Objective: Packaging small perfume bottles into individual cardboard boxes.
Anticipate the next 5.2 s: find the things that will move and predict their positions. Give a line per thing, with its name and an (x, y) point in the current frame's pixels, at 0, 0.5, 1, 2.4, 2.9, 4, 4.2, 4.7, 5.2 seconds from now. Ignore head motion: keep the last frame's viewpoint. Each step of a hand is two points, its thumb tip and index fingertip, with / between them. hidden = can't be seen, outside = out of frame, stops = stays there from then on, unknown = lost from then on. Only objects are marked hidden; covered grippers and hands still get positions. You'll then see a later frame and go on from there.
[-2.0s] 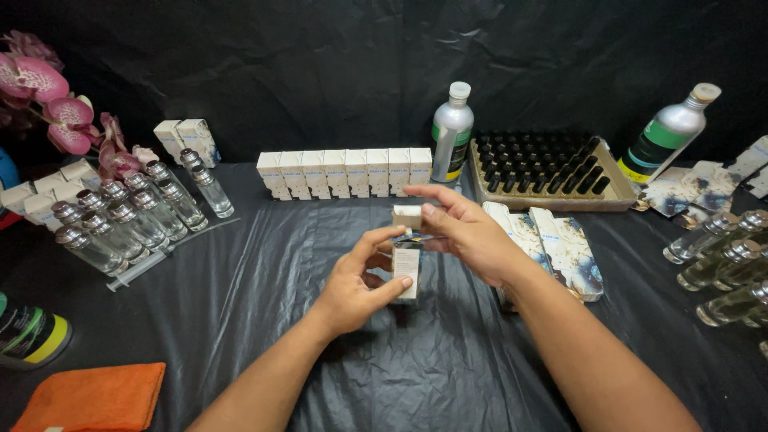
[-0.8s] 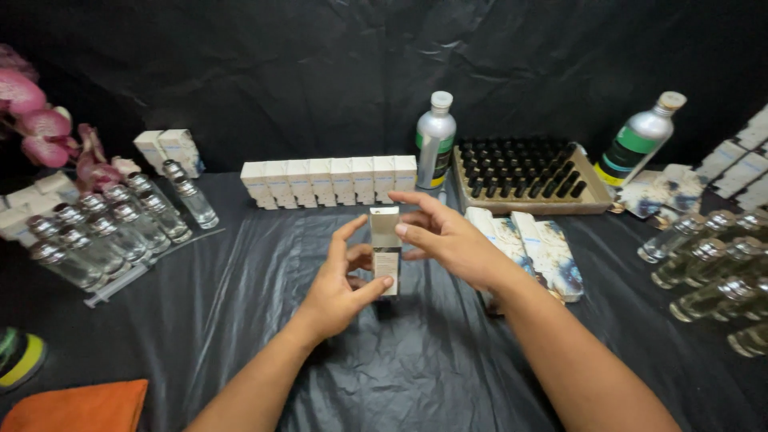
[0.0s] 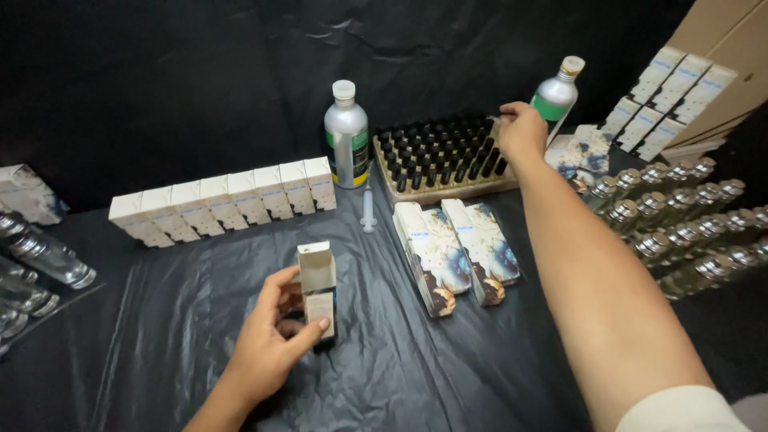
small floral cardboard perfume box: (318, 296) (320, 296) (300, 305) (281, 308) (285, 314) (275, 308) (270, 298) stops
small black-capped perfume vial: (493, 128) (489, 131) (496, 103) (274, 295) hidden hidden hidden hidden hidden
left hand: (324, 319)/(307, 267) (326, 318)/(307, 267) (304, 327)/(288, 277) (292, 326)/(251, 254) (303, 334)/(282, 277) (287, 321)/(249, 261) (276, 311)/(240, 257) (280, 315)/(258, 274) (272, 322)/(248, 277)
right hand: (510, 118)/(501, 110) (496, 124)/(492, 117) (505, 89)/(508, 75) (283, 304)/(273, 283) (279, 320)/(283, 245) (269, 340)/(265, 251) (266, 358)/(280, 257) (277, 343)/(277, 260) (298, 321)/(274, 290)

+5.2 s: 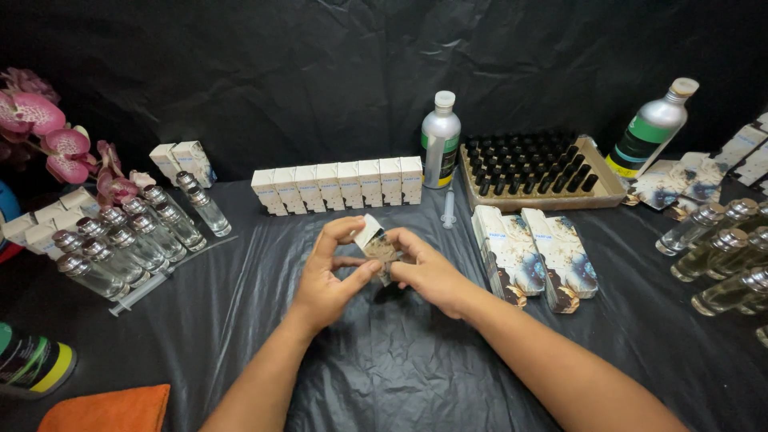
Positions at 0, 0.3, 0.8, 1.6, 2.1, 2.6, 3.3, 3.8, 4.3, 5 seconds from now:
small floral cardboard perfume box: (378, 248) (377, 252) (377, 245) (377, 247) (376, 256) (374, 258) (323, 221) (265, 214) stops
left hand: (378, 262)/(364, 225) (378, 265)/(365, 230) (355, 239)/(348, 226) (362, 247)/(365, 229) (382, 262)/(373, 226) (380, 274)/(365, 225) (338, 234)/(311, 196) (278, 224)/(258, 190) (265, 223)/(256, 191) (265, 229)/(240, 192)
right hand: (392, 272)/(375, 246) (397, 273)/(373, 247) (390, 270)/(380, 232) (382, 271)/(383, 236) (387, 274)/(368, 241) (397, 260)/(383, 247) (393, 251)/(398, 223) (396, 262)/(388, 231) stops

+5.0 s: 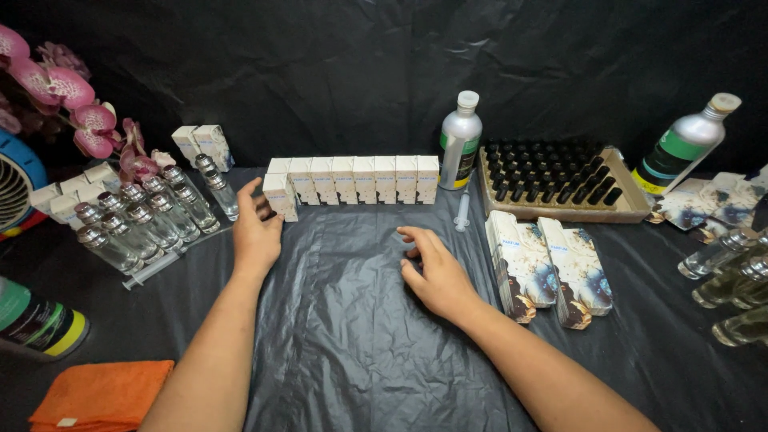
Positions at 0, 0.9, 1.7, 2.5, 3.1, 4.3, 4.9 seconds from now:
left hand: (279, 218)/(258, 180) (287, 218)/(258, 179) (294, 213)/(258, 184) (294, 214)/(260, 184) (296, 210)/(264, 179) (365, 216)/(348, 176) (397, 264)/(399, 237)
right hand: (406, 264)/(400, 233) (405, 266)/(398, 233) (405, 266)/(398, 235) (404, 267)/(397, 238) (403, 268)/(396, 238) (531, 208)/(543, 192) (561, 246)/(582, 223)

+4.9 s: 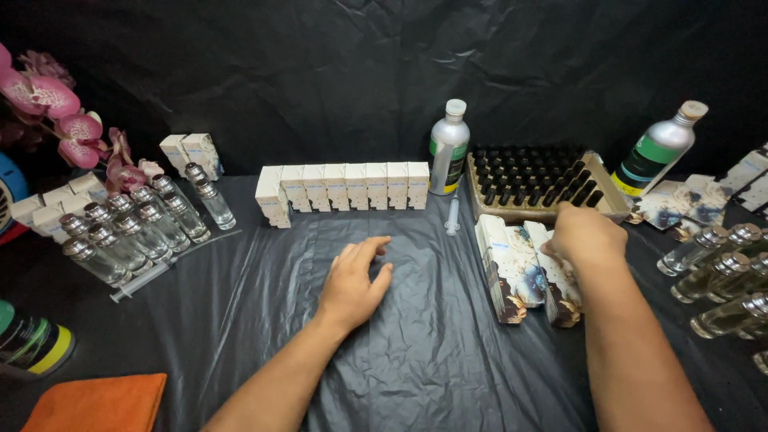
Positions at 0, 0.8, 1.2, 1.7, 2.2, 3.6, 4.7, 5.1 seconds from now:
small floral cardboard perfume box: (559, 270) (421, 240) (395, 248) (411, 252) (395, 240) (408, 247) (400, 243) (407, 250)
left hand: (388, 268)/(389, 242) (408, 268)/(410, 252) (386, 250)/(388, 223) (414, 285)/(410, 286) (402, 265)/(405, 272) (409, 276)/(409, 282) (402, 266)/(406, 278) (408, 271)/(411, 284)
right hand: (546, 247)/(564, 225) (435, 214)/(438, 210) (407, 232)/(410, 228) (410, 226)/(423, 216) (391, 261)/(411, 208) (404, 244)/(413, 205) (392, 261)/(397, 234) (405, 243)/(410, 212)

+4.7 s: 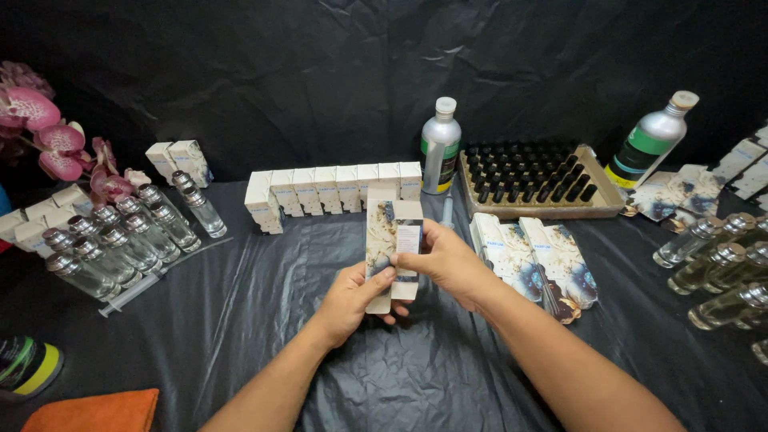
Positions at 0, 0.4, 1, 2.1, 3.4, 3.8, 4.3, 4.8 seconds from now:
small floral cardboard perfume box: (392, 246) (399, 253) (404, 256) (401, 252) (401, 228) (389, 239) (385, 278) (391, 266)
left hand: (397, 268)/(401, 280) (402, 273)/(406, 286) (406, 280)/(408, 293) (404, 275)/(406, 290) (385, 267)/(372, 237) (358, 247)/(359, 230) (358, 248)/(363, 244) (359, 259)/(349, 217)
right hand: (386, 264)/(390, 236) (398, 245)/(403, 214) (406, 229)/(411, 200) (400, 238)/(406, 206) (416, 215)/(427, 192) (391, 242)/(398, 190) (393, 298)/(369, 256) (395, 282)/(387, 238)

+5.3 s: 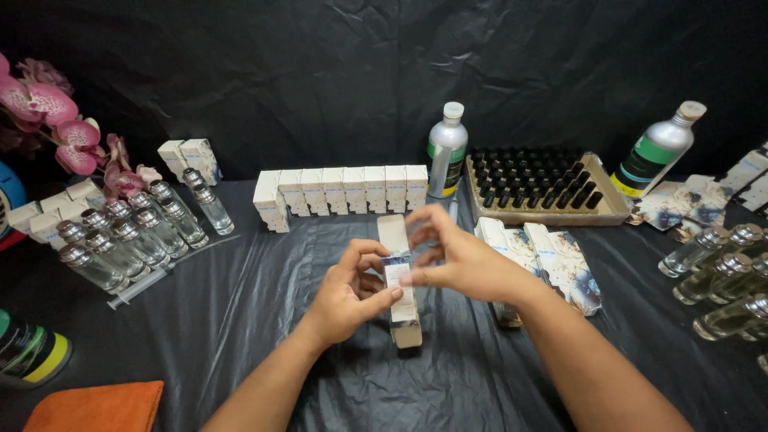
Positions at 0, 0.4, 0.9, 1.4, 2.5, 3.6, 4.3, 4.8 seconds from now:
small floral cardboard perfume box: (401, 286) (411, 301) (412, 297) (408, 293) (413, 294) (406, 292) stops
left hand: (397, 292)/(385, 255) (410, 303)/(403, 266) (410, 301)/(406, 260) (406, 297)/(403, 255) (409, 294)/(410, 255) (402, 285)/(403, 246) (398, 284)/(395, 243) (398, 283)/(384, 246)
right hand: (400, 281)/(405, 225) (404, 237)/(400, 233) (403, 239)/(402, 230) (413, 234)/(405, 223) (401, 238)/(405, 225) (405, 232)/(400, 220) (412, 231)/(398, 225) (409, 240)/(396, 231)

